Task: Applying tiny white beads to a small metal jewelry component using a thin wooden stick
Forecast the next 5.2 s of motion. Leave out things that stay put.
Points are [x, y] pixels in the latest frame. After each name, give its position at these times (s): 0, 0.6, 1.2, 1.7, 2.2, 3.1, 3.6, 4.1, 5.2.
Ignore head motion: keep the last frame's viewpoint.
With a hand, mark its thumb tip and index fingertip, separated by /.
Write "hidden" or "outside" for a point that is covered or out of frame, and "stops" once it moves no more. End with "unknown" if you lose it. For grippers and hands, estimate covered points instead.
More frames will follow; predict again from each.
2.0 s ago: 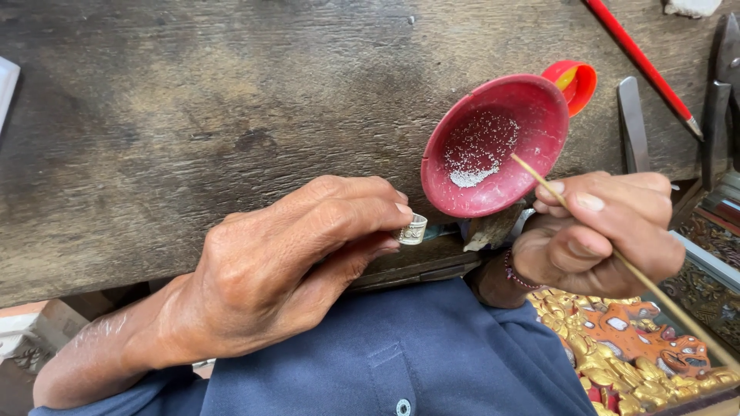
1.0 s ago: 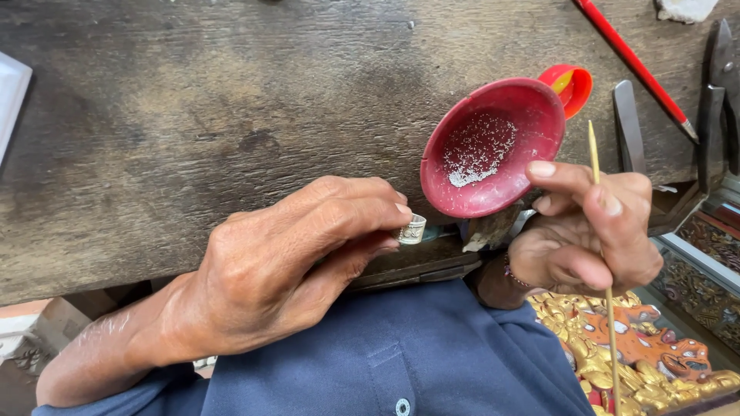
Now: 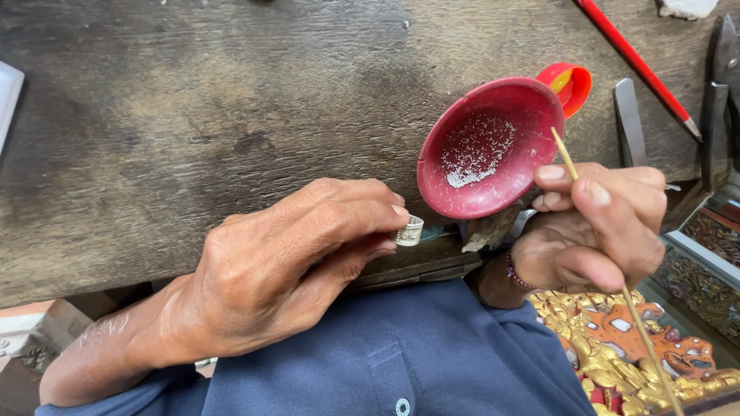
thin wooden stick: [617, 273] [583, 266] [579, 273] [595, 265] [566, 227] [583, 242] [577, 236] [588, 253] [609, 264]
right hand: [613, 283]/[594, 192] [563, 261]/[553, 194] [560, 267]/[558, 202] [572, 245]/[567, 200] [545, 196]/[568, 201] [566, 232]/[566, 203] [554, 219]/[565, 197] [571, 238]/[563, 202] [579, 228]/[572, 202]

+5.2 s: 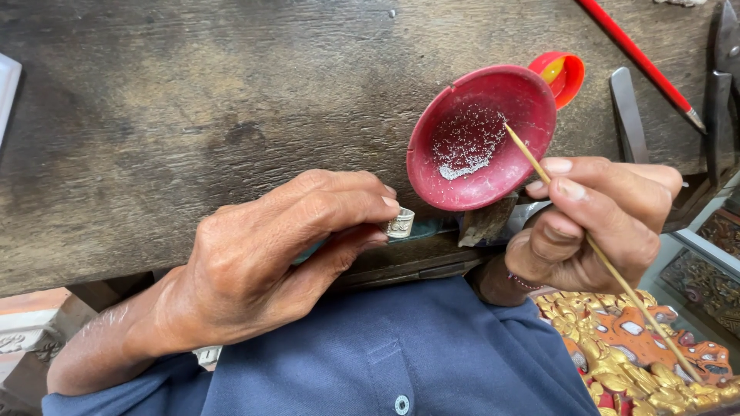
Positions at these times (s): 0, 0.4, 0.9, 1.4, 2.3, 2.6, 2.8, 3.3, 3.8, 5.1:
thin wooden stick: [602, 254] [612, 258] [607, 255] [608, 263] [598, 266] [599, 269] [602, 270] [607, 267] [605, 266] [600, 270]
right hand: [572, 217]/[566, 192] [568, 216]/[569, 197] [556, 219]/[557, 193] [553, 223]/[553, 197] [539, 224]/[544, 202] [539, 229]/[544, 205] [546, 227]/[547, 205] [555, 220]/[554, 201] [549, 221]/[556, 201] [546, 227]/[552, 208]

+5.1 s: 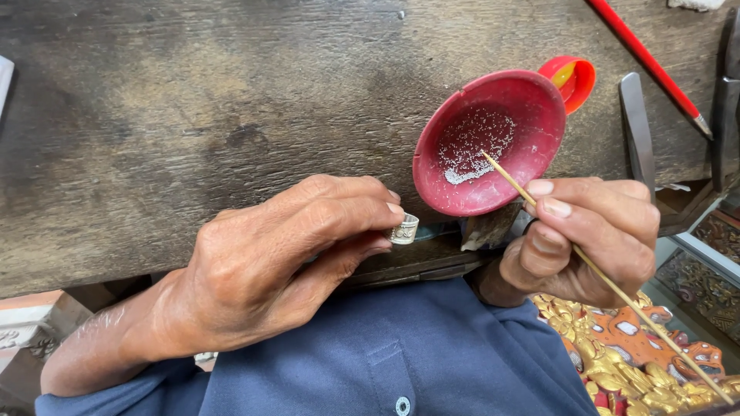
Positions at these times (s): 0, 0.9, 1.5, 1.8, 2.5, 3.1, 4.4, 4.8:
thin wooden stick: [607, 278] [605, 278] [549, 258] [572, 263] [597, 272] [612, 273] [603, 274] [593, 274]
right hand: [553, 234]/[558, 214] [550, 233]/[556, 211] [518, 228]/[522, 173] [549, 243]/[552, 188] [568, 231]/[567, 203] [579, 222]/[577, 205] [560, 224]/[565, 212] [554, 228]/[565, 213]

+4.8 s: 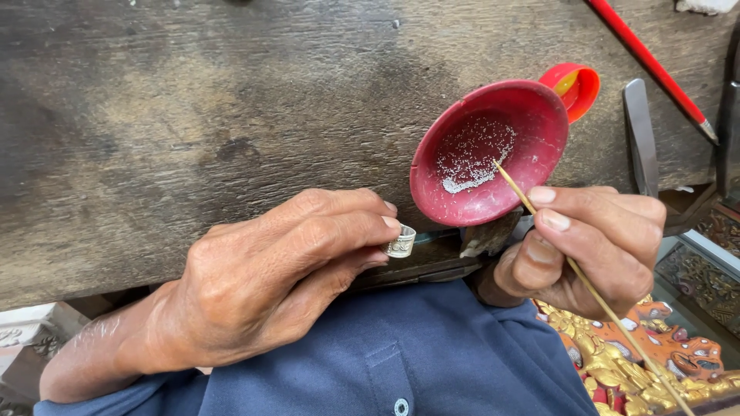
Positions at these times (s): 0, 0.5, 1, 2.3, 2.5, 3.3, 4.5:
thin wooden stick: [593, 290] [586, 286] [585, 287] [580, 287] [581, 288] [579, 283] [578, 282]
right hand: [553, 242]/[565, 225] [549, 238]/[556, 224] [543, 237]/[550, 223] [538, 236]/[546, 222] stops

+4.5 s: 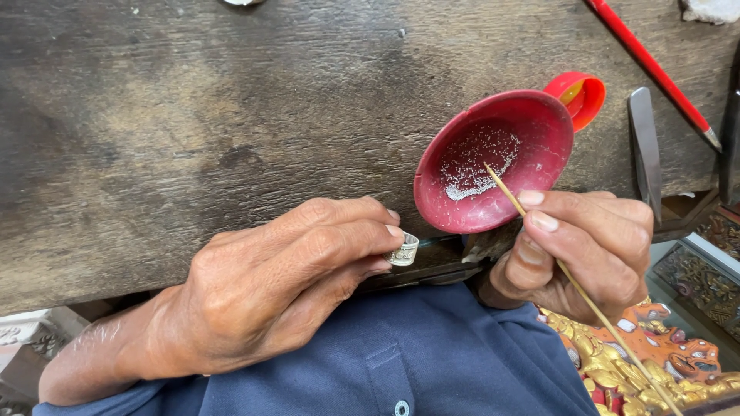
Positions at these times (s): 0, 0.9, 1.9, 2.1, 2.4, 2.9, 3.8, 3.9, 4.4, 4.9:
thin wooden stick: [583, 292] [583, 292] [590, 313] [589, 313] [586, 313] [578, 296] [572, 355] [569, 351] [566, 345] [564, 344]
small patterned silver ring: [404, 250] [404, 250] [406, 256] [405, 257] [404, 258] [402, 256] [390, 298] [388, 301] [383, 299] [386, 294]
left hand: [371, 266]/[395, 239] [371, 268]/[395, 241] [375, 271]/[392, 248] [375, 270]/[392, 247] [374, 271]/[391, 249] [371, 269]/[388, 249] [372, 294]/[371, 297] [369, 296]/[367, 302] [364, 293]/[366, 298] [368, 292]/[369, 290]
right hand: [541, 242]/[549, 228] [539, 243]/[549, 230] [543, 255]/[550, 239] [543, 255]/[550, 239] [539, 256]/[547, 240] [540, 235]/[547, 230] [519, 326]/[525, 297] [519, 326]/[523, 294] [504, 320]/[508, 282] [501, 318]/[511, 283]

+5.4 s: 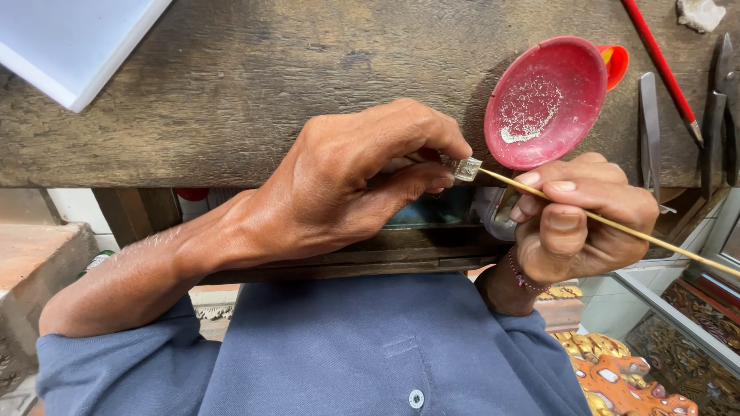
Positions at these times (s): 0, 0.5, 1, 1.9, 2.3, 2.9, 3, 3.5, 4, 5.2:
right hand: [566, 203]/[566, 191] [558, 200]/[558, 190] [559, 200]/[560, 190] [558, 202]/[560, 189] [559, 197]/[559, 188] [556, 200]/[562, 191] [556, 201]/[561, 193] [553, 203]/[557, 193] [553, 203]/[554, 192] [544, 201]/[552, 195]

